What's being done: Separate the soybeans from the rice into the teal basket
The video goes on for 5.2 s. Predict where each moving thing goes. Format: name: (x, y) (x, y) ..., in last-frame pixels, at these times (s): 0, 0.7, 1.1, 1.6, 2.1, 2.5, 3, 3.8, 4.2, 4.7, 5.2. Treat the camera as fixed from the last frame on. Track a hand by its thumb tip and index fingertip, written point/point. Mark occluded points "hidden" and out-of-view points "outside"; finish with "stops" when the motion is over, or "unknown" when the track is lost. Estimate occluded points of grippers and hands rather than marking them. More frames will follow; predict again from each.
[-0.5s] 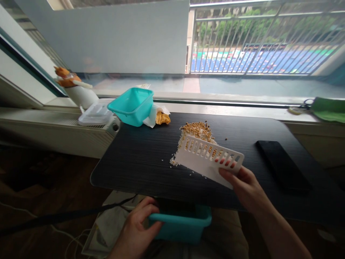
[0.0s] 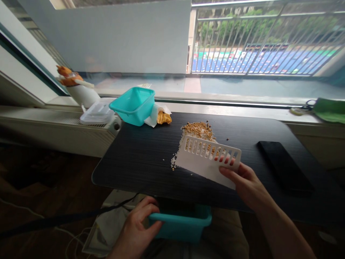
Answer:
white slotted plastic scraper: (208, 160) (209, 169) (191, 184) (208, 159) (214, 164) (213, 170) (207, 181) (214, 160) (211, 163) (206, 166) (203, 183)
teal plastic basket: (180, 222) (182, 223) (175, 222) (171, 219) (177, 221) (177, 222) (177, 220) (183, 224) (180, 223) (176, 221) (176, 221)
left hand: (158, 218)/(161, 220) (159, 220)/(162, 222) (154, 217)/(155, 219) (150, 217)/(151, 220) (156, 218)/(156, 221) (156, 217)/(157, 221) (156, 218)/(157, 222) (160, 219)/(163, 222) (157, 219)/(160, 222) (155, 216)/(156, 219) (156, 217)/(158, 221)
right hand: (220, 165)/(215, 159) (221, 173)/(215, 168) (207, 186)/(199, 182) (218, 168)/(214, 161) (224, 173)/(220, 166) (224, 177)/(220, 169) (221, 189)/(215, 183) (226, 167)/(222, 161) (223, 168)/(218, 162) (218, 173)/(212, 167) (216, 191)/(209, 186)

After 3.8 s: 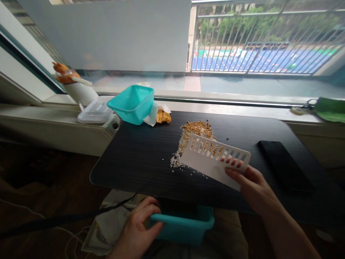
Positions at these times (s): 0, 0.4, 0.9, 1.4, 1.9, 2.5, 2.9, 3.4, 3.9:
white slotted plastic scraper: (214, 160) (211, 163) (206, 166) (203, 183) (234, 165) (227, 159) (227, 163) (228, 173) (203, 193)
teal plastic basket: (182, 224) (179, 223) (175, 221) (175, 221) (187, 225) (191, 227) (192, 227) (192, 228) (174, 222)
left hand: (159, 219)/(162, 222) (156, 219)/(159, 223) (154, 217)/(155, 219) (155, 217)/(157, 221) (163, 222)/(167, 224) (165, 222)/(170, 225) (165, 223)/(170, 225) (166, 223)/(171, 226) (155, 216)/(155, 222)
right hand: (226, 167)/(222, 161) (224, 168)/(218, 162) (219, 173)/(212, 167) (216, 191)/(208, 186) (243, 174)/(239, 167) (239, 168)/(234, 161) (238, 172)/(232, 165) (242, 183)/(235, 175) (219, 197)/(210, 193)

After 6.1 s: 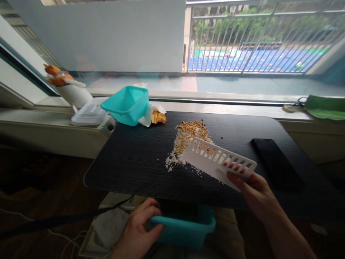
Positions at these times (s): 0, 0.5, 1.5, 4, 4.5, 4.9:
white slotted plastic scraper: (217, 163) (216, 164) (228, 165) (226, 162) (222, 169) (220, 173)
right hand: (229, 173)/(224, 165) (228, 173)/(223, 166) (239, 175)/(234, 168) (236, 175)/(229, 166) (234, 182)/(226, 173) (234, 186)/(225, 177)

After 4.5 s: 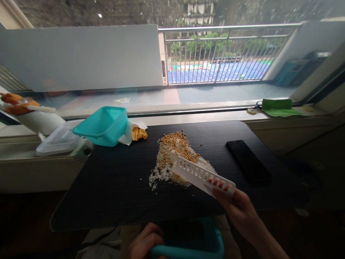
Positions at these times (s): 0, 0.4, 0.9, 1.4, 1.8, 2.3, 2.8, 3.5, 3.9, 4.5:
white slotted plastic scraper: (202, 178) (201, 182) (217, 193) (198, 203) (186, 182) (177, 191) (206, 188) (200, 217) (223, 189) (218, 207)
teal plastic basket: hidden hidden (185, 245) (170, 248) (159, 248) (155, 247) (172, 248) (177, 249) (181, 248) (183, 249)
right hand: (213, 189)/(207, 181) (215, 193)/(207, 185) (228, 204)/(221, 196) (211, 213)/(204, 205) (197, 191)/(191, 184) (187, 199)/(180, 195) (215, 197)/(208, 189) (214, 217)/(203, 222) (233, 199)/(225, 191) (231, 212)/(222, 208)

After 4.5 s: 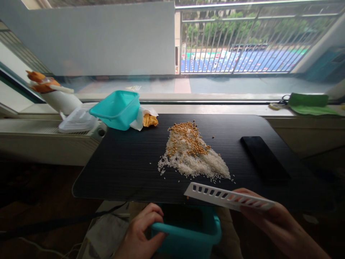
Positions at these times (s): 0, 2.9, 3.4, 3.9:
white slotted plastic scraper: (227, 199) (242, 142) (234, 141) (236, 143)
teal plastic basket: (187, 230) hidden hidden (194, 227)
right hand: (243, 205)/(231, 200) (246, 152)/(245, 147) (241, 148)/(240, 143) (244, 149)/(246, 144)

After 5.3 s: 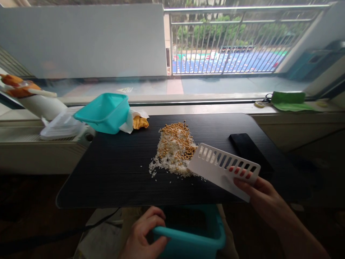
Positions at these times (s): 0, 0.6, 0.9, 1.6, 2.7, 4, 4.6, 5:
white slotted plastic scraper: (223, 169) (227, 177) (227, 179) (226, 178) (194, 197) (206, 179) (198, 191) (220, 170)
teal plastic basket: (189, 231) (190, 232) (190, 232) (190, 233) (167, 232) (180, 233) (173, 231) (183, 232)
left hand: (161, 235)/(166, 236) (161, 236)/(166, 238) (161, 235)/(167, 238) (163, 234)/(166, 238) (144, 231)/(143, 237) (153, 235)/(156, 237) (150, 231)/(150, 235) (155, 235)/(159, 237)
right hand: (238, 178)/(231, 170) (242, 186)/(235, 177) (241, 187)/(234, 178) (243, 189)/(234, 180) (207, 202)/(197, 198) (216, 186)/(210, 179) (211, 197)/(201, 192) (228, 180)/(225, 173)

